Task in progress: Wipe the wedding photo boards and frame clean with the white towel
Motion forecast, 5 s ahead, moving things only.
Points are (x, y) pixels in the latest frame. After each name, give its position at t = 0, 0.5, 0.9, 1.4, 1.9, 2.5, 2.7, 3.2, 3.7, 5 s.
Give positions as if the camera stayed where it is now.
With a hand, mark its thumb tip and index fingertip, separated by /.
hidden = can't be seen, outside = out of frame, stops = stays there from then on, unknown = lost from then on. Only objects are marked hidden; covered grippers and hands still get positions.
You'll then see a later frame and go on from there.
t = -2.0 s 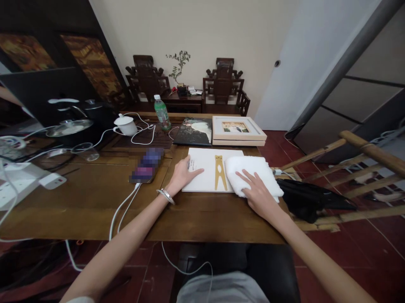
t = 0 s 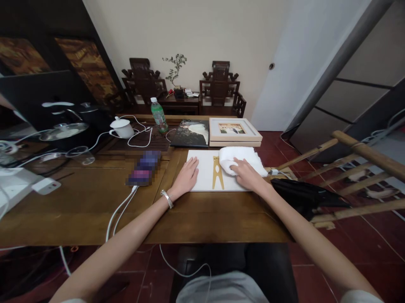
folded white towel: (242, 162) (248, 173) (241, 157) (253, 182) (240, 152) (254, 183) (243, 166) (228, 169) (225, 170) (220, 164)
right hand: (242, 175)/(230, 170) (254, 193)/(240, 193) (243, 169)/(232, 166) (261, 202)/(247, 204) (241, 157)/(234, 158) (264, 200)/(251, 203) (251, 179)/(241, 180) (226, 188)/(211, 184) (224, 186)/(209, 183) (212, 180)/(203, 177)

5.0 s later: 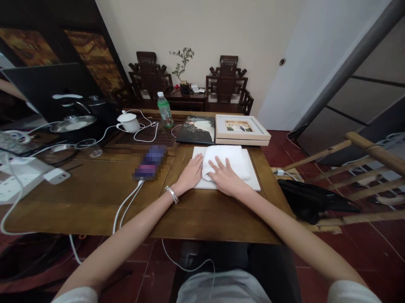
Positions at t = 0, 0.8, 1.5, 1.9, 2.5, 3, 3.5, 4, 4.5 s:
folded white towel: (226, 162) (223, 159) (229, 160) (210, 148) (250, 157) (256, 174) (247, 152) (259, 185) (247, 156)
right hand: (217, 178)/(208, 174) (214, 170)/(206, 165) (222, 168)/(214, 167) (202, 150)/(198, 150) (251, 157)/(243, 159) (264, 189)/(255, 189) (248, 159)/(240, 160) (266, 202)/(255, 205) (247, 165)/(239, 163)

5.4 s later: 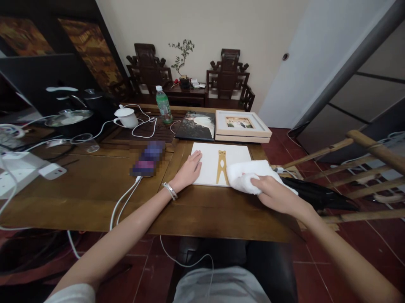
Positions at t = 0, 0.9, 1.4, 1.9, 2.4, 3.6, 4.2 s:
folded white towel: (258, 178) (258, 180) (248, 162) (230, 175) (226, 158) (225, 156) (229, 175)
right hand: (263, 192)/(253, 194) (262, 195)/(251, 198) (244, 164)/(238, 161) (223, 194)/(209, 188) (221, 171)/(209, 165) (218, 166)/(208, 161) (221, 193)/(208, 187)

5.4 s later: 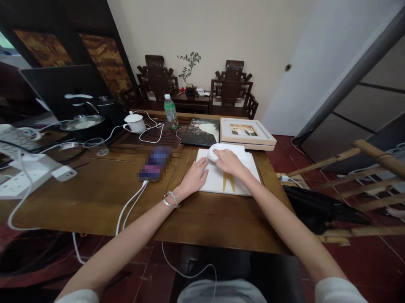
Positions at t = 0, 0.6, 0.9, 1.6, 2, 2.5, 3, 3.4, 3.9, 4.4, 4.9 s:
folded white towel: (228, 157) (240, 156) (256, 166) (251, 159) (261, 186) (254, 164) (257, 176) (259, 180) (251, 165) (258, 185) (238, 167)
right hand: (223, 161)/(216, 159) (238, 151)/(230, 152) (260, 177)/(251, 177) (250, 168)/(244, 167) (265, 209)/(256, 211) (254, 176)/(247, 174) (259, 197)/(249, 197) (263, 196)/(253, 196) (248, 179)/(238, 176) (268, 204)/(257, 204) (231, 181)/(221, 174)

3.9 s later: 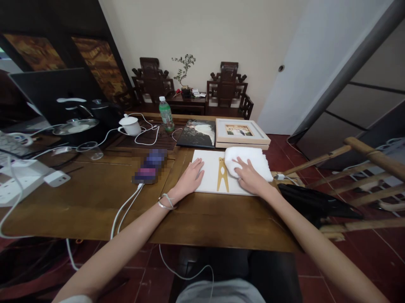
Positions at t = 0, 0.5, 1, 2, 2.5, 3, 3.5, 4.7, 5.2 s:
folded white towel: (247, 164) (253, 184) (234, 167) (229, 172) (229, 173) (218, 173) (224, 158) (258, 189) (245, 158)
left hand: (204, 171)/(206, 164) (204, 171)/(206, 163) (203, 171)/(206, 164) (202, 170)/(206, 163) (202, 170)/(205, 163) (194, 158)/(198, 153) (204, 170)/(207, 162) stops
right hand: (244, 178)/(234, 175) (263, 202)/(253, 202) (227, 181)/(217, 174) (220, 189)/(210, 183) (226, 188)/(214, 184) (210, 195)/(201, 192) (220, 166)/(212, 164) (267, 212)/(257, 214) (247, 161)/(245, 163)

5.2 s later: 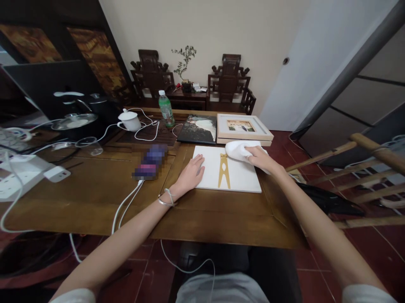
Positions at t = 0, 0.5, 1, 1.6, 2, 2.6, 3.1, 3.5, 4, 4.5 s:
folded white towel: (247, 154) (259, 184) (251, 158) (260, 183) (251, 167) (236, 185) (232, 155) (234, 180) (232, 157) (233, 185)
right hand: (249, 157)/(246, 159) (268, 206)/(253, 203) (253, 166)/(249, 167) (265, 202)/(252, 200) (257, 178)/(253, 179) (233, 211)/(217, 208) (226, 164)/(216, 159) (227, 201)/(215, 195) (226, 167)/(216, 162) (224, 208)/(213, 202)

